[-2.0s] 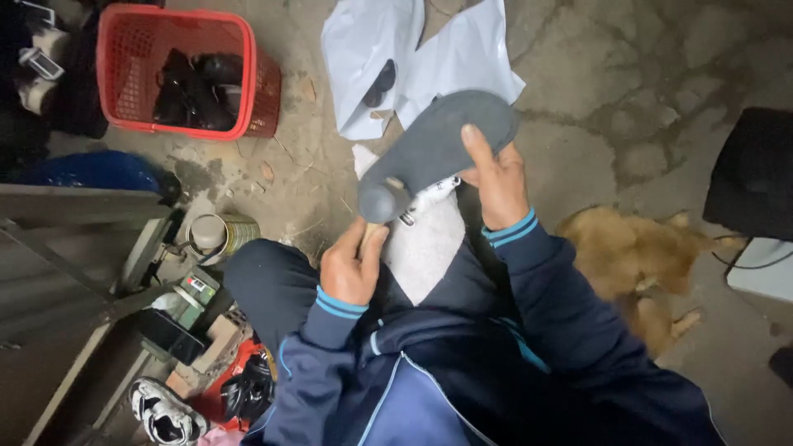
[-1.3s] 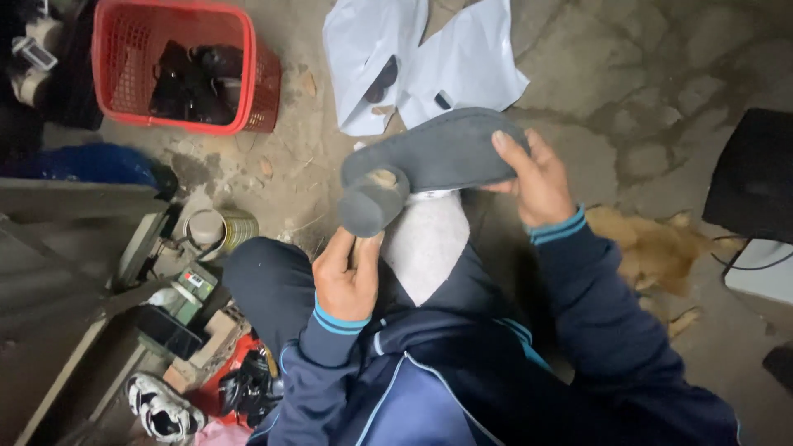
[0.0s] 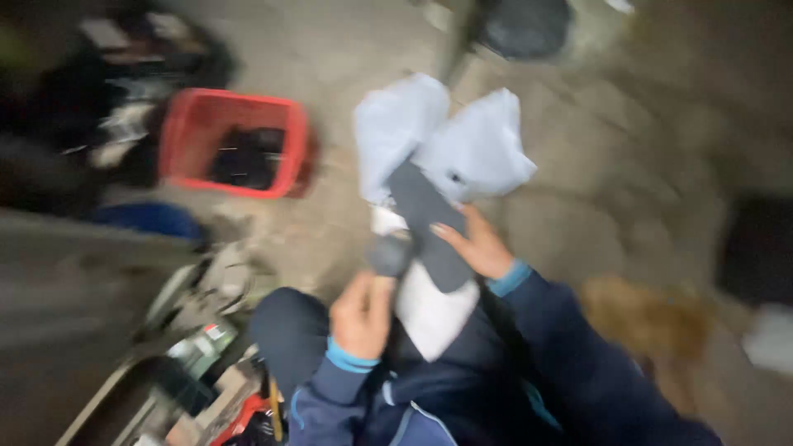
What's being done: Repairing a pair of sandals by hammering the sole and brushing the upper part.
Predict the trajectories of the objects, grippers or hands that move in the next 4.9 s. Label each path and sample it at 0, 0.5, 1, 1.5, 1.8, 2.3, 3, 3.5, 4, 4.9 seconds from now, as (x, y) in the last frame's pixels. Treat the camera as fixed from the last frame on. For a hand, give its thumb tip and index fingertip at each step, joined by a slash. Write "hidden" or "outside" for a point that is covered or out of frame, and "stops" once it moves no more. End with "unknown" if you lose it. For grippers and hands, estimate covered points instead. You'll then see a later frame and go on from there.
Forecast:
white sandal with dark gray sole: (429, 227) (427, 194) (421, 218) (431, 204) (439, 204) (444, 205) (442, 218) (445, 225) (455, 237) (451, 256)
rubber mallet with wooden handle: (389, 259) (325, 236) (367, 281) (393, 280) (406, 285) (421, 288) (414, 276) (430, 270) (432, 256) (396, 241)
left hand: (383, 283)/(384, 291) (334, 270)/(338, 289) (375, 305)/(368, 284) (391, 299)/(380, 283) (401, 306)/(389, 289) (411, 310)/(404, 284) (409, 298)/(397, 276) (425, 292)/(414, 269) (425, 282)/(412, 261) (398, 270)/(383, 251)
right hand: (437, 228)/(448, 206) (436, 211)/(430, 209) (425, 229)/(434, 214) (425, 213)/(461, 202) (427, 213)/(466, 203) (473, 160)/(483, 141) (463, 178)/(486, 166) (473, 193)/(494, 182) (486, 234)/(511, 219) (442, 262)/(442, 219)

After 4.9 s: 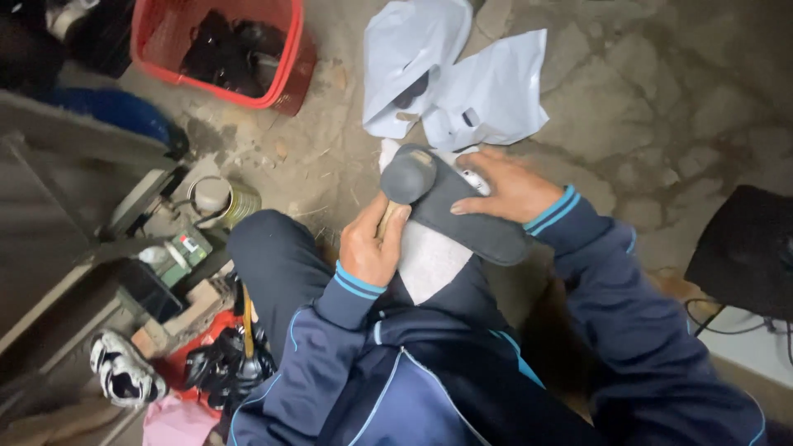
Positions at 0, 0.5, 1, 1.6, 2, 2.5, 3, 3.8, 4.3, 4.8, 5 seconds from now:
white sandal with dark gray sole: (461, 206) (461, 214) (457, 195) (446, 181) (443, 182) (454, 153) (461, 151) (474, 154) (488, 131) (493, 143) (495, 141)
rubber mallet with wooden handle: (406, 180) (390, 190) (379, 181) (404, 198) (416, 206) (407, 191) (409, 204) (425, 233) (406, 195) (407, 212) (409, 217)
left hand: (404, 212)/(390, 189) (390, 224)/(386, 214) (379, 216)/(370, 199) (398, 227)/(388, 205) (409, 232)/(398, 208) (401, 222)/(391, 196) (407, 232)/(393, 208) (416, 256)/(407, 231) (399, 227)/(396, 230) (402, 241)/(394, 220) (402, 246)/(402, 229)
right hand: (452, 210)/(458, 164) (444, 199)/(474, 189) (448, 171)/(471, 171) (454, 156)/(474, 169) (417, 160)/(454, 139) (456, 122)/(477, 112) (466, 121)/(488, 114) (483, 122)/(502, 122) (494, 107)/(516, 85) (506, 117)/(527, 100) (512, 117)/(534, 102)

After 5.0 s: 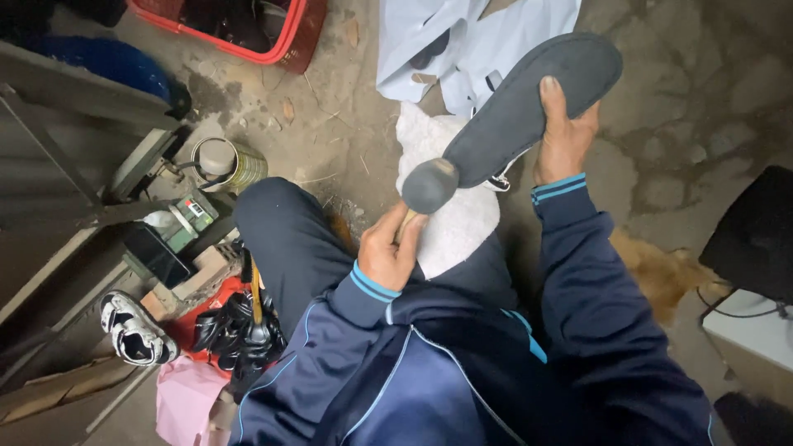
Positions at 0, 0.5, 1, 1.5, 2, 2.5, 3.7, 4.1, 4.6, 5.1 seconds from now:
white sandal with dark gray sole: (527, 108) (533, 116) (528, 112) (522, 104) (514, 103) (509, 100) (505, 119) (509, 111) (503, 120) (509, 159)
rubber mallet with wooden handle: (428, 188) (443, 208) (466, 203) (447, 177) (421, 175) (429, 154) (426, 177) (433, 172) (439, 172) (430, 170)
left hand: (419, 220)/(419, 201) (426, 237)/(426, 206) (446, 232)/(445, 199) (431, 208)/(428, 177) (414, 207)/(396, 224) (421, 189)/(419, 188) (419, 206)/(413, 188) (426, 200)/(416, 174) (430, 204)/(421, 179) (423, 203)/(414, 175)
right hand: (549, 80)/(574, 64) (557, 92)/(577, 79) (545, 89)/(580, 72) (531, 79)/(564, 57) (520, 78)/(560, 56) (514, 71)/(550, 46) (507, 100)/(564, 84) (522, 95)/(580, 72) (439, 139)/(442, 90) (478, 144)/(496, 109)

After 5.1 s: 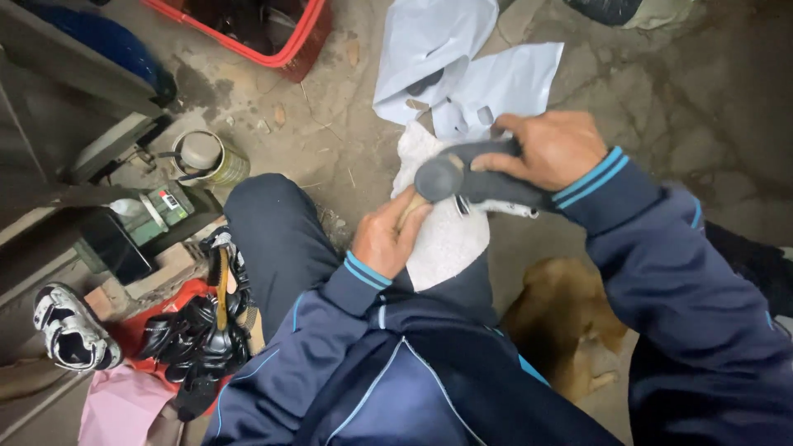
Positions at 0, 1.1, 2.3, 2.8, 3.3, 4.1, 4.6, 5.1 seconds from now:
white sandal with dark gray sole: (508, 180) (488, 185) (473, 164) (467, 136) (466, 136) (467, 135) (471, 136) (475, 143)
rubber mallet with wooden handle: (436, 181) (439, 183) (430, 185) (425, 154) (434, 175) (424, 180) (437, 209) (444, 208)
left hand: (427, 211)/(420, 184) (432, 208)/(421, 183) (417, 216)/(417, 212) (423, 188)/(412, 170) (419, 206)/(417, 181) (420, 206)/(410, 184) (428, 233)/(421, 210) (432, 234)/(421, 208)
right hand: (483, 162)/(499, 134) (476, 160)/(483, 134) (471, 143)/(491, 109) (476, 120)/(503, 93) (472, 121)/(501, 90) (466, 140)/(504, 99) (467, 141)/(508, 102) (473, 147)/(515, 115)

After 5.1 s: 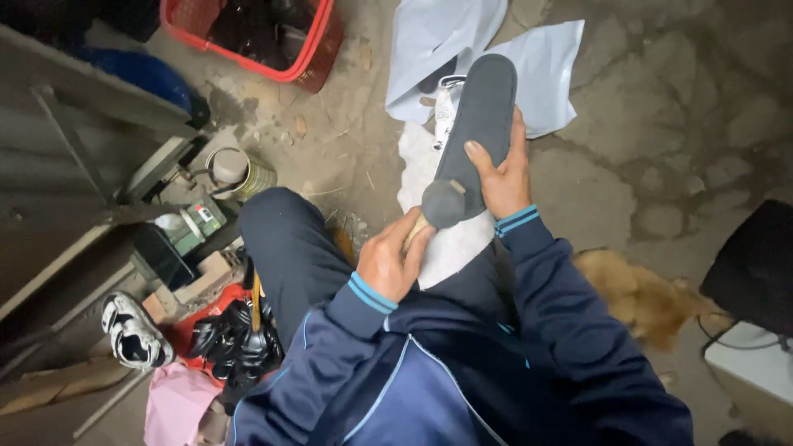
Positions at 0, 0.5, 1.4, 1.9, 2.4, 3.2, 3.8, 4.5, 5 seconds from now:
white sandal with dark gray sole: (476, 136) (476, 136) (485, 139) (487, 134) (495, 136) (497, 136) (497, 139) (482, 136) (482, 148)
rubber mallet with wooden handle: (442, 206) (447, 213) (450, 201) (434, 192) (443, 177) (448, 212) (436, 196) (431, 173) (424, 183)
left hand: (431, 232)/(420, 207) (432, 236)/(424, 212) (435, 223)/(424, 200) (424, 219)/(413, 196) (434, 204)/(423, 180) (434, 237)/(426, 209) (424, 223)/(419, 195) (418, 204)/(410, 182) (416, 212)/(395, 234)
right hand: (472, 141)/(516, 103) (471, 143)/(519, 107) (511, 121)/(542, 116) (508, 95)/(517, 86) (515, 101)/(530, 87) (518, 105)/(533, 92) (526, 109)/(538, 97) (520, 97)/(534, 93) (533, 128)/(533, 114)

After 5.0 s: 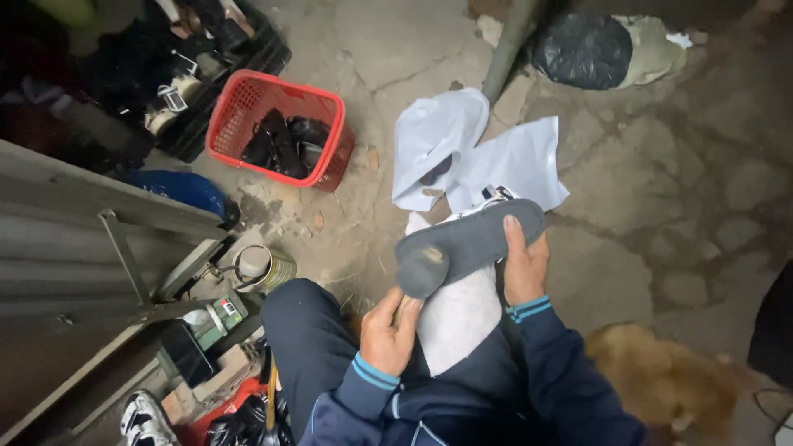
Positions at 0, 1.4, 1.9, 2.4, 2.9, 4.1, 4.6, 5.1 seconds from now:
white sandal with dark gray sole: (472, 238) (461, 237) (470, 217) (471, 219) (452, 236) (451, 242) (445, 208) (467, 187)
rubber mallet with wooden handle: (421, 273) (418, 274) (426, 264) (431, 257) (431, 265) (434, 266) (416, 239) (419, 240)
left hand: (415, 301)/(398, 322) (413, 301)/(396, 323) (424, 288)/(418, 275) (427, 283)/(426, 272) (424, 287)/(421, 284) (427, 281)/(425, 272) (409, 258)/(407, 264) (412, 261)/(408, 257)
right hand: (513, 219)/(514, 207) (494, 249)/(500, 239) (488, 235)/(524, 234) (488, 242)/(502, 227) (474, 254)/(489, 241) (438, 222)/(460, 204) (445, 196)/(478, 192) (466, 177)/(480, 176)

